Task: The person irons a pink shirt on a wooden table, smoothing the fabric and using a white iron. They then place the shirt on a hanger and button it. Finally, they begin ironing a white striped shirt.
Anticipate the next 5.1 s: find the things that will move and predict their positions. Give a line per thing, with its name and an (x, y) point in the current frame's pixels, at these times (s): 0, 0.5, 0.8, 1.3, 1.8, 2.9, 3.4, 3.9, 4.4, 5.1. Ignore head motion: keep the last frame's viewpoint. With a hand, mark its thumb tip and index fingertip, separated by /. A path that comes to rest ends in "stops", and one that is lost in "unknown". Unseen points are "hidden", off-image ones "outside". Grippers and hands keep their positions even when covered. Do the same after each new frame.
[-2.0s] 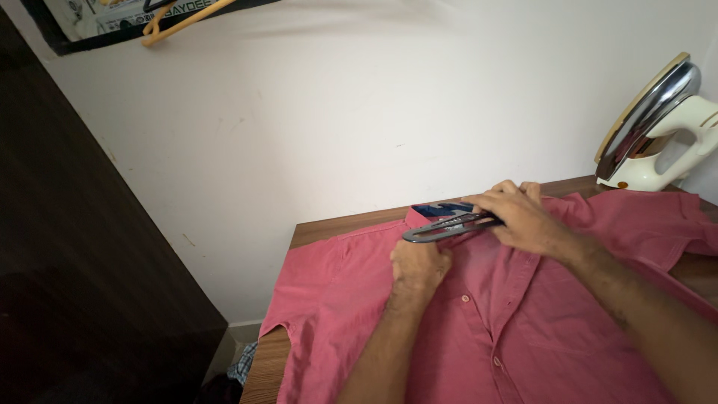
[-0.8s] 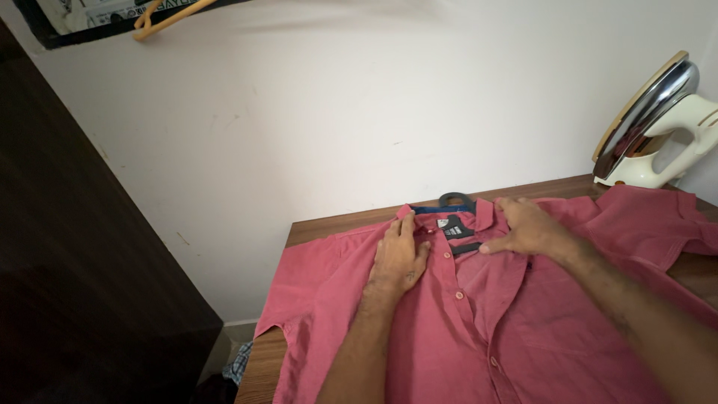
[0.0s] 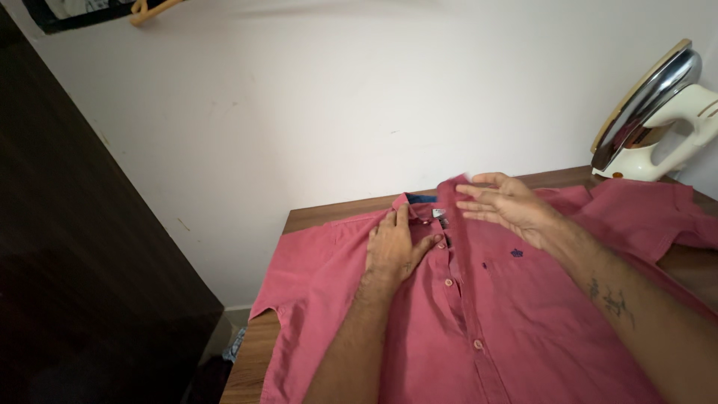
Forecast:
pink short-sleeved shirt: (488, 320) (487, 322) (476, 328) (473, 320) (476, 326) (470, 327) (466, 325) (467, 325) (471, 328) (463, 321)
left hand: (438, 237)/(401, 203) (415, 222)/(407, 204) (437, 261)/(403, 229) (426, 239)/(397, 209) (438, 275)/(435, 274) (447, 273)/(444, 275) (433, 278)/(421, 249) (432, 278)/(427, 250) (426, 273)/(425, 247) (425, 243)/(425, 241)
right hand: (476, 191)/(475, 182) (452, 229)/(471, 241) (454, 256)/(481, 229) (453, 230)/(470, 215) (455, 274)/(452, 269) (447, 269)/(451, 262) (442, 282)/(441, 274) (442, 280)/(440, 266) (455, 264)/(449, 261) (444, 239)/(438, 234)

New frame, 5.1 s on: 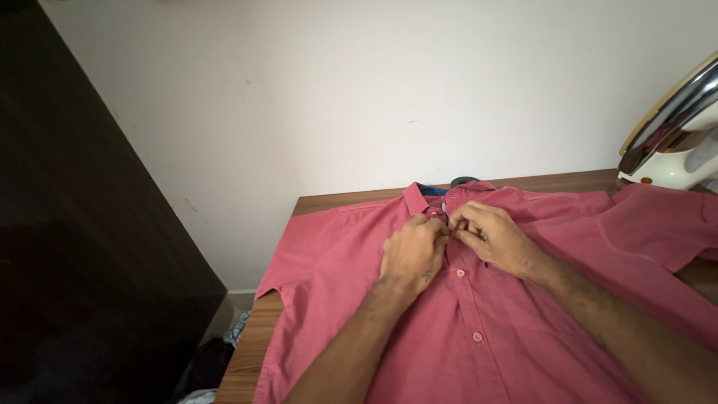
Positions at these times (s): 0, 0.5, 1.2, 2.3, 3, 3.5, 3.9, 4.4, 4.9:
pink short-sleeved shirt: (477, 320) (478, 316) (480, 317) (484, 321) (486, 309) (472, 316) (466, 305) (474, 294) (472, 293)
left hand: (441, 235)/(441, 233) (441, 230)/(444, 230) (443, 222)/(449, 224) (448, 220)/(446, 221) (436, 221)/(442, 218) (447, 216)/(446, 202) (432, 200)/(429, 202) (440, 187)/(448, 180) (444, 187)/(445, 180)
right hand: (461, 232)/(455, 225) (466, 229)/(461, 222) (459, 230)/(460, 217) (461, 232)/(456, 221) (467, 189)/(454, 172) (461, 209)/(455, 192) (455, 203)/(453, 198) (456, 194)/(456, 190) (455, 193)/(457, 191)

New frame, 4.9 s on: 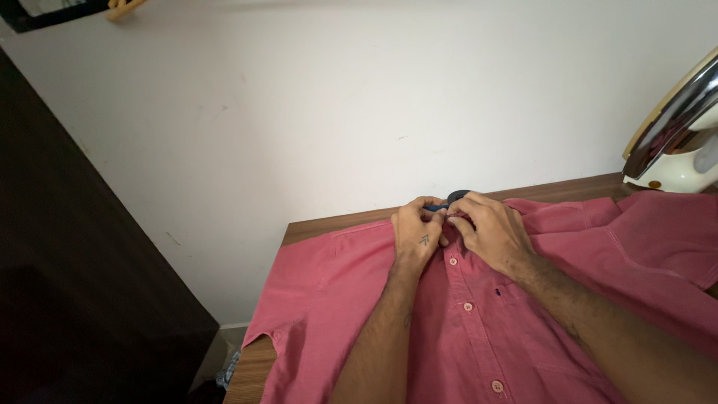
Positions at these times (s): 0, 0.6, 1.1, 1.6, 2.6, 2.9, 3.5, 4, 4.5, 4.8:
pink short-sleeved shirt: (480, 331) (483, 332) (481, 332) (480, 335) (483, 331) (487, 330) (475, 315) (460, 313) (466, 367) (420, 389)
black plastic hanger: (458, 195) (458, 195) (458, 195) (458, 195) (462, 226) (464, 230) (439, 203) (407, 193) (447, 234) (307, 244)
left hand: (440, 211)/(441, 203) (449, 220)/(436, 200) (448, 219)/(431, 203) (434, 217)/(425, 224) (451, 243)/(436, 235) (453, 252)/(446, 241) (418, 226)/(413, 211) (370, 202)/(364, 196) (392, 197)/(382, 187) (286, 187)/(272, 171)
right hand: (453, 217)/(454, 215) (459, 210)/(456, 213) (458, 209)/(459, 211) (469, 212)/(477, 224) (502, 243)/(504, 219) (507, 250)/(512, 221) (495, 241)/(512, 188) (547, 190)/(554, 186) (495, 198)/(514, 156) (468, 188)/(485, 174)

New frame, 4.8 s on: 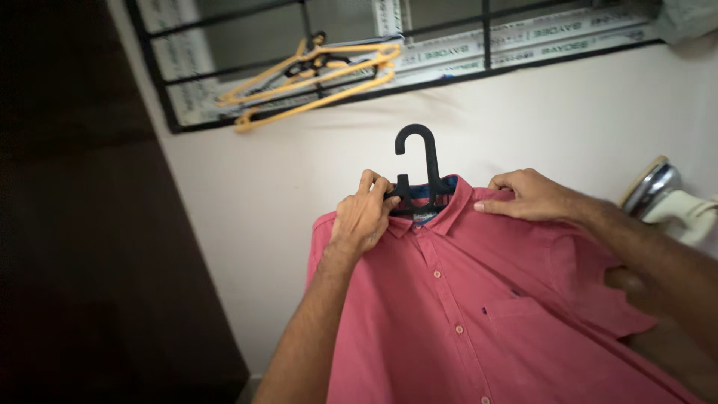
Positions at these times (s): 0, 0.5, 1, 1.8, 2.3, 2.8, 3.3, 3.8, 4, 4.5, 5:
pink short-sleeved shirt: (460, 320) (344, 288) (225, 316) outside outside hidden hidden hidden hidden hidden hidden
black plastic hanger: (429, 200) (296, 155) (122, 140) outside hidden hidden hidden hidden hidden hidden hidden
left hand: (396, 200)/(388, 195) (245, 182)/(224, 164) (10, 228)/outside unknown
right hand: (482, 211)/(493, 208) (373, 156)/(377, 149) (241, 147)/(249, 124) (165, 271)/(190, 247) outside outside outside outside outside outside outside

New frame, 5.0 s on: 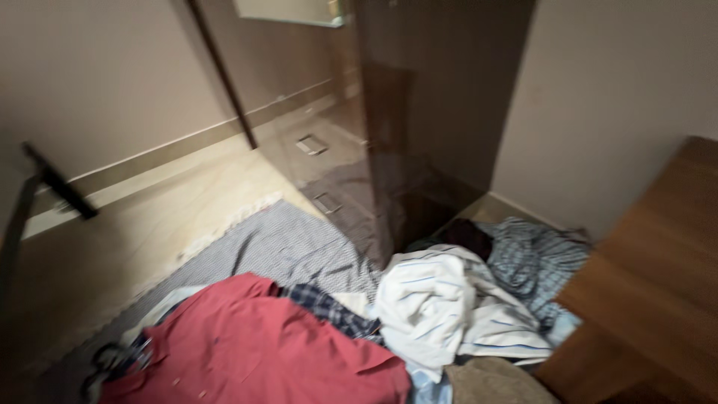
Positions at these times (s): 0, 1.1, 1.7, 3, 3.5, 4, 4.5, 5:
white shirt with blue stripes: (449, 309) (548, 229) (628, 177) outside outside outside outside outside
left hand: (380, 375)/(352, 360) (647, 33)/(637, 58) outside/(666, 67) unknown
right hand: (503, 399)/(504, 389) (592, 177)/(604, 191) outside outside unknown

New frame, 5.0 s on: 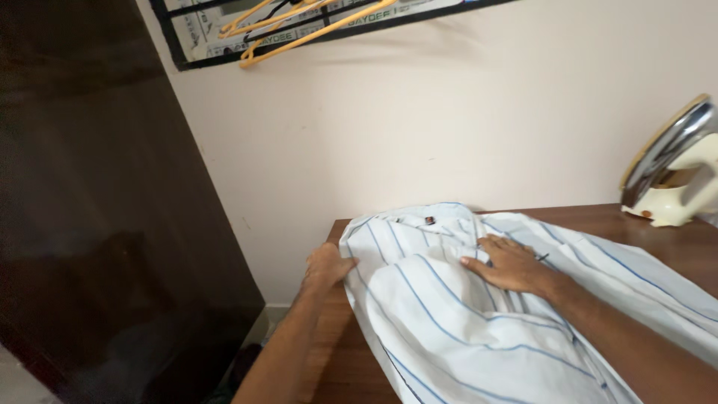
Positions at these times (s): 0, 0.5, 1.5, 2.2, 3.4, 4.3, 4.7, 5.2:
white shirt with blue stripes: (494, 314) (481, 311) (552, 289) (496, 303) (547, 314) (410, 293) (414, 296) (422, 295)
left hand: (358, 262)/(336, 255) (357, 215)/(359, 235) (437, 239)/(431, 251) (347, 156)/(360, 157) (534, 342)/(548, 314) (352, 205)/(354, 223) (376, 206)/(379, 214) (457, 236)/(410, 171)
right hand: (465, 260)/(482, 240) (468, 233)/(476, 223) (536, 203)/(554, 194) (428, 217)/(438, 241) outside (680, 208)/(681, 211) (526, 262)/(535, 238) (502, 187)/(496, 193)

